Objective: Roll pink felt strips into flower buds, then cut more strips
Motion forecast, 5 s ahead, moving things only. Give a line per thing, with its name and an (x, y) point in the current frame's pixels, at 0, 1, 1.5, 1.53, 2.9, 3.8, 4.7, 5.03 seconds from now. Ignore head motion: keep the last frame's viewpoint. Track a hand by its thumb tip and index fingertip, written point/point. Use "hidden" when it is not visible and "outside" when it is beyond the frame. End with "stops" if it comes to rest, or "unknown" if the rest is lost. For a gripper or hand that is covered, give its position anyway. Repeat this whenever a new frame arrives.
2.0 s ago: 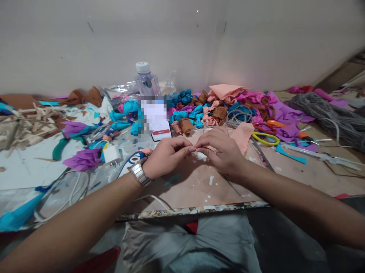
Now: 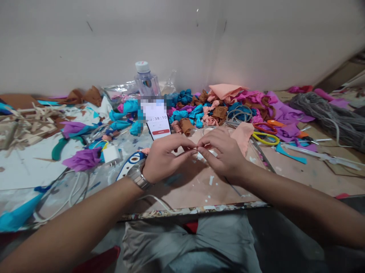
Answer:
peach-pink felt strip: (197, 150) (198, 151) (200, 148) (200, 148) (202, 151) stops
left hand: (198, 151)/(197, 149) (195, 152)/(200, 150) (197, 151)/(201, 149) (197, 151)/(201, 149) (198, 158)/(207, 149) (197, 158)/(210, 152) (202, 158)/(204, 160) (200, 150)/(200, 155)
right hand: (199, 149)/(199, 150) (198, 151)/(201, 152) (198, 149)/(202, 148) (198, 149)/(202, 148) (200, 154)/(206, 150) (198, 156)/(208, 150) (195, 160)/(206, 152) (193, 159)/(202, 152)

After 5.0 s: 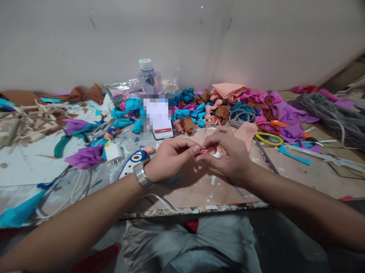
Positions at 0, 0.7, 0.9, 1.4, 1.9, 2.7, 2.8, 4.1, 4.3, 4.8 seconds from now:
peach-pink felt strip: (205, 151) (202, 148) (202, 148) (202, 148) (200, 147) (200, 145) (200, 145) (207, 143) (208, 143) (205, 145)
left hand: (203, 150)/(203, 155) (201, 148)/(203, 150) (202, 153)/(206, 151) (203, 153)/(204, 151) (200, 149)/(204, 149) (201, 149)/(204, 151) (201, 149)/(205, 152) (208, 166)/(215, 130) (209, 170)/(213, 128) (199, 147)/(200, 140)
right hand: (196, 158)/(204, 151) (199, 152)/(204, 149) (200, 152)/(205, 149) (201, 153)/(204, 149) (200, 149)/(203, 147) (199, 149)/(200, 144) (200, 149)/(199, 144) (204, 145)/(208, 145) (204, 143)/(209, 144) (202, 147)/(208, 147)

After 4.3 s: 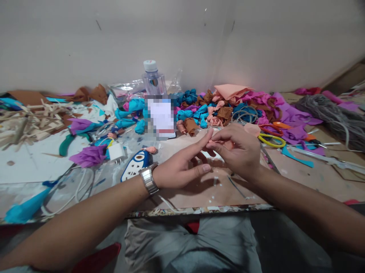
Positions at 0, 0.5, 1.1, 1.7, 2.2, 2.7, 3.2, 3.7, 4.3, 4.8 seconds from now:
peach-pink felt strip: (211, 143) (208, 146) (207, 151) (202, 149) (203, 149) (204, 148) (204, 147) stops
left hand: (212, 170)/(216, 129) (202, 147)/(203, 140) (206, 155)/(207, 151) (204, 148)/(201, 150) (206, 154)/(204, 149) (205, 152)/(202, 149) (204, 153)/(205, 149) (206, 154)/(207, 149) (203, 147)/(203, 145) (203, 145)/(203, 145)
right hand: (207, 144)/(212, 145) (205, 147)/(211, 147) (202, 155)/(212, 152) (203, 152)/(206, 151) (205, 151)/(209, 153) (206, 151)/(206, 152) (204, 151)/(206, 152) (204, 151)/(206, 151) (205, 151)/(204, 149) (205, 150)/(205, 147)

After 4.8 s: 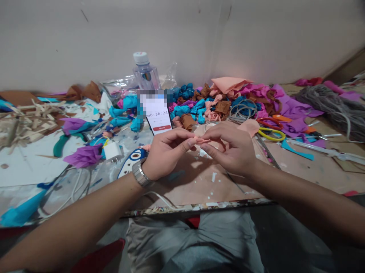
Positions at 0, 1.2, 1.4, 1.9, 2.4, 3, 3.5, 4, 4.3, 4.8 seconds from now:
left hand: (199, 141)/(199, 141) (201, 144)/(204, 143) (203, 149)/(205, 141) (201, 147)/(204, 145) (202, 146)/(206, 148) (203, 148)/(202, 146) (201, 147)/(200, 145) stops

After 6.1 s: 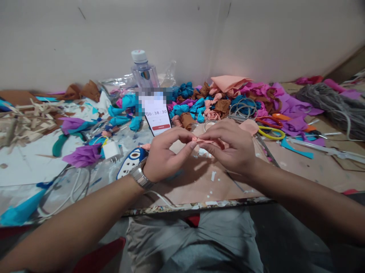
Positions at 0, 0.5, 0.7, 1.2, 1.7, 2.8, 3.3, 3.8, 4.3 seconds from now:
left hand: (197, 144)/(196, 142) (196, 145)/(197, 143) (196, 146)/(198, 144) (199, 149)/(204, 141) (200, 148)/(202, 143) (202, 148)/(204, 150) (203, 147)/(206, 143) stops

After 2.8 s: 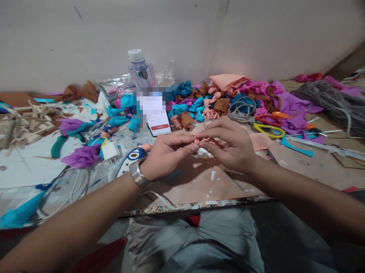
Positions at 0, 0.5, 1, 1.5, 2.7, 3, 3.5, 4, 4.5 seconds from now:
left hand: (201, 147)/(203, 150) (202, 146)/(205, 143) (202, 145)/(206, 145) (201, 145)/(206, 145) (197, 146)/(205, 134) (197, 146)/(209, 131) (201, 155)/(213, 126) (198, 148)/(204, 128) (201, 145)/(200, 139)
right hand: (201, 144)/(197, 139) (199, 145)/(196, 139) (198, 148)/(202, 146) (198, 147)/(199, 141) (198, 145)/(200, 142) (197, 145)/(201, 142) (198, 145)/(204, 141) (197, 146)/(204, 142) (196, 149)/(202, 144)

